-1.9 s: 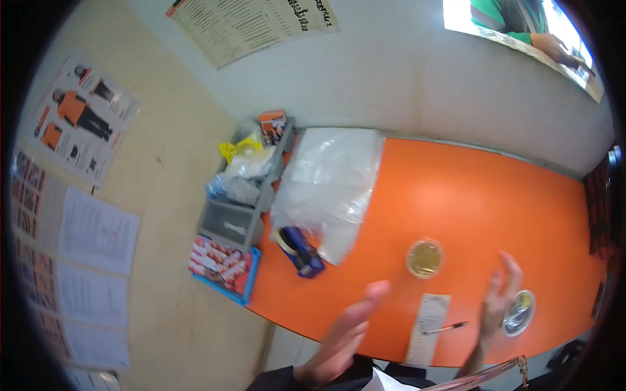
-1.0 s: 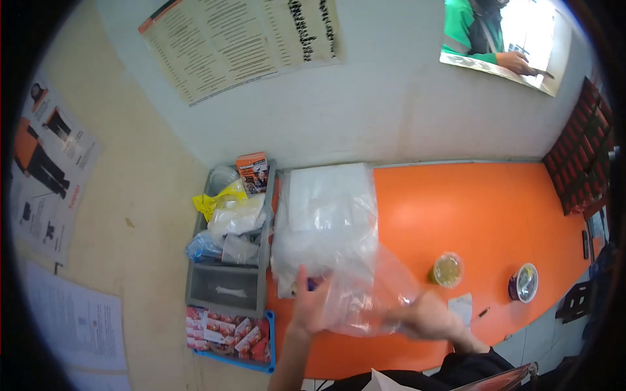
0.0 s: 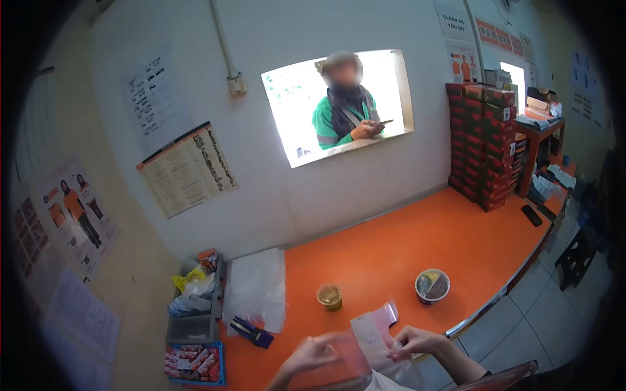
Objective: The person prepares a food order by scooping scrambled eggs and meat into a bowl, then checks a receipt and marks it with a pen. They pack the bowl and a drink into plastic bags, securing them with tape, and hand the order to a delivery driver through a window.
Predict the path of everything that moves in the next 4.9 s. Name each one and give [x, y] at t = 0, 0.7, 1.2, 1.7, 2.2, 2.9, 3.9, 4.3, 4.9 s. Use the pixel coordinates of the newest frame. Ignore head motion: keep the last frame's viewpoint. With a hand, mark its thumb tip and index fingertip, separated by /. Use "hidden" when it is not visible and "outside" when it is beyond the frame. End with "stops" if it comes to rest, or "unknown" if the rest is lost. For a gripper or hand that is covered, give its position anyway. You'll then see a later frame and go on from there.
large clear plastic bag: [377, 347] [423, 336] [422, 306] [492, 322] outside outside outside outside [362, 365]
left hand: [345, 359]/[345, 335] [410, 353]/[397, 347] [436, 295]/[435, 296] [477, 367]/[466, 379] outside outside outside outside outside
right hand: [394, 355]/[391, 355] [454, 298]/[456, 294] [478, 263]/[468, 263] [502, 245]/[500, 247] [415, 343]/[414, 348] [429, 377]/[430, 367] [386, 363]/[364, 350] [395, 370]/[386, 362] [395, 324]/[394, 320]

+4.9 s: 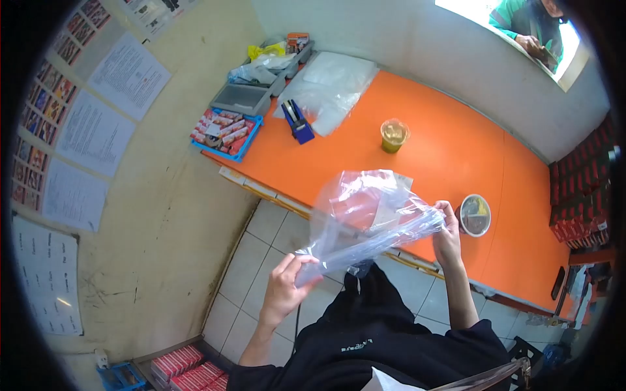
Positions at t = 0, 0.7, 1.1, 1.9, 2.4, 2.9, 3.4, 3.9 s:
large clear plastic bag: [367, 223] [358, 208] [337, 196] [340, 175] [328, 173] [328, 173] [328, 173] hidden
lidded food bowl: [473, 215] [473, 215] [473, 216] [324, 166] stops
bundle of white plastic bags: [272, 62] [272, 62] [272, 62] [272, 62] [272, 62] [272, 48] [300, 45] [304, 49]
left hand: [322, 271]/[312, 265] [299, 186]/[310, 179] [306, 170]/[308, 159] [277, 145]/[288, 120] [249, 76]/[248, 61] [254, 78]/[254, 70] [257, 58]/[257, 53] [243, 56]/[244, 54]
right hand: [431, 214]/[433, 208] [439, 167]/[438, 163] [488, 204]/[483, 210] [354, 156]/[361, 143] [284, 70]/[286, 72] [275, 41]/[271, 37] [294, 46]/[290, 45] [259, 61]/[259, 60]

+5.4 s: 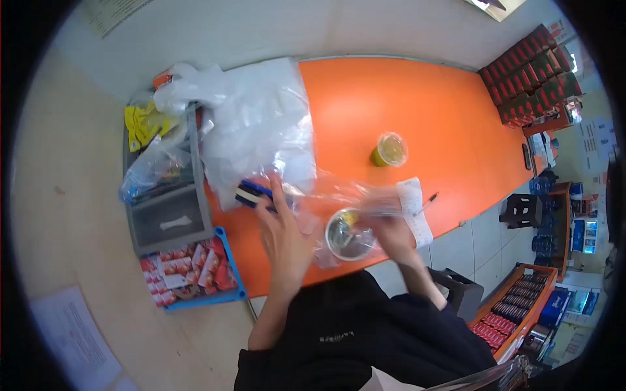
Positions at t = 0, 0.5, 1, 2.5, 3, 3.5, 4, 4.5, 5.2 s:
large clear plastic bag: [342, 217] [365, 238] [367, 244] [219, 238] [219, 238] [358, 247] [373, 259] [378, 245] [357, 244]
paper receipt: [415, 211] [415, 211] [420, 209] hidden hidden [355, 227] stops
black plastic spoon: [354, 231] [340, 242] [340, 242] [340, 242] [340, 242] [340, 242] [340, 242] hidden hidden
black straw: hidden hidden hidden hidden [119, 94] [361, 240] [365, 222] [365, 222] hidden
left hand: [302, 216]/[277, 198] [344, 297]/[338, 281] [364, 293]/[352, 267] [140, 205]/[128, 200] [140, 184]/[124, 188] [321, 250]/[309, 230] [305, 271]/[305, 265] [366, 268]/[357, 234] [374, 247]/[373, 232]
right hand: [358, 218]/[354, 192] [465, 200]/[470, 175] [424, 247]/[421, 238] [146, 196]/[145, 189] [97, 106]/[105, 122] [377, 244]/[374, 244] [434, 259]/[438, 244] [396, 302]/[403, 290] [368, 254]/[369, 240]

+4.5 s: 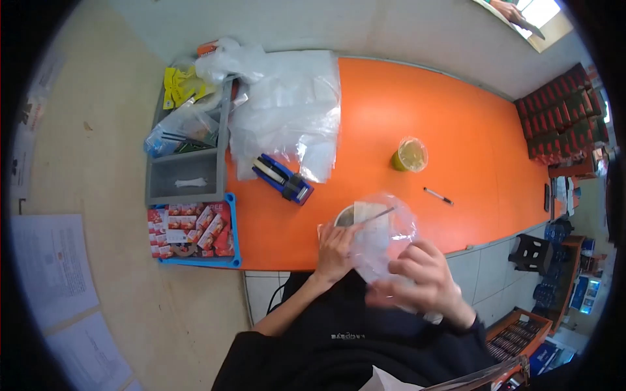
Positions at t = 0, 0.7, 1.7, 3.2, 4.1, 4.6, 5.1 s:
large clear plastic bag: [377, 239] [356, 234] [360, 259] [329, 217] [317, 227] [310, 230] [321, 223]
left hand: [361, 263]/[359, 226] [374, 244]/[377, 229] [366, 279]/[349, 264] [335, 228]/[331, 226] [326, 234]/[319, 230] [328, 235]/[323, 231] [336, 241]/[323, 227]
right hand: [378, 295]/[387, 283] [362, 241]/[365, 226] [358, 261]/[373, 257] [384, 244]/[377, 235] [341, 232]/[339, 231] [336, 230]/[333, 223] [341, 231]/[341, 229]

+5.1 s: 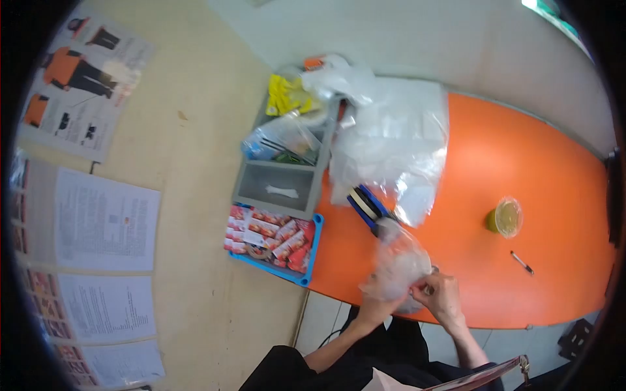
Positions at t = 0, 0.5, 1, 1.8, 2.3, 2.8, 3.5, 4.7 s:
large clear plastic bag: [401, 269] [397, 262] [402, 268] [395, 282] stops
narrow clear plastic bag: hidden hidden hidden hidden hidden [283, 116] [440, 291] [490, 382]
pack of small plastic bags: hidden hidden hidden [285, 119] [278, 117] [275, 113] [267, 131] hidden
left hand: [408, 293]/[401, 276] [397, 279]/[391, 266] [395, 279]/[393, 264] [342, 230]/[351, 221] [270, 127]/[294, 109] [269, 116]/[291, 103] [448, 239]/[450, 237] [479, 372]/[484, 373]
right hand: [417, 286]/[418, 283] [402, 293]/[408, 287] [406, 283]/[410, 280] [318, 105]/[304, 103] [291, 119]/[284, 110] [290, 121]/[286, 116] [426, 363]/[415, 345] outside/[505, 382]

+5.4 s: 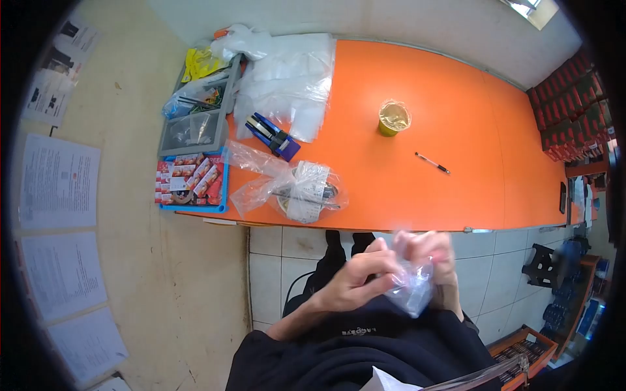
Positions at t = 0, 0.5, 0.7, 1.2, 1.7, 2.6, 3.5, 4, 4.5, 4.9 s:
sealed cup of green drink: [393, 118] [393, 118] [393, 118] [393, 118] [393, 118] [393, 118] [411, 97] [391, 144] [407, 134] [402, 132]
narrow clear plastic bag: [409, 280] [440, 202] [429, 217] [437, 197] [436, 175] [444, 188] [384, 132] [382, 153] [403, 140] [397, 143]
left hand: [392, 282]/[395, 285] [430, 220]/[427, 216] [422, 188]/[420, 193] [421, 163]/[410, 165] [428, 175]/[430, 186] [424, 205]/[434, 203] [377, 138]/[365, 135] [376, 156]/[370, 158] [385, 138]/[386, 131] [389, 133]/[387, 130]
right hand: [422, 261]/[413, 268] [439, 186]/[437, 180] [433, 158]/[430, 166] [429, 179]/[422, 191] [461, 126]/[453, 139] [471, 156]/[464, 172] [428, 109]/[412, 69] [388, 163]/[396, 130] [418, 150]/[421, 144] [414, 151]/[418, 142]

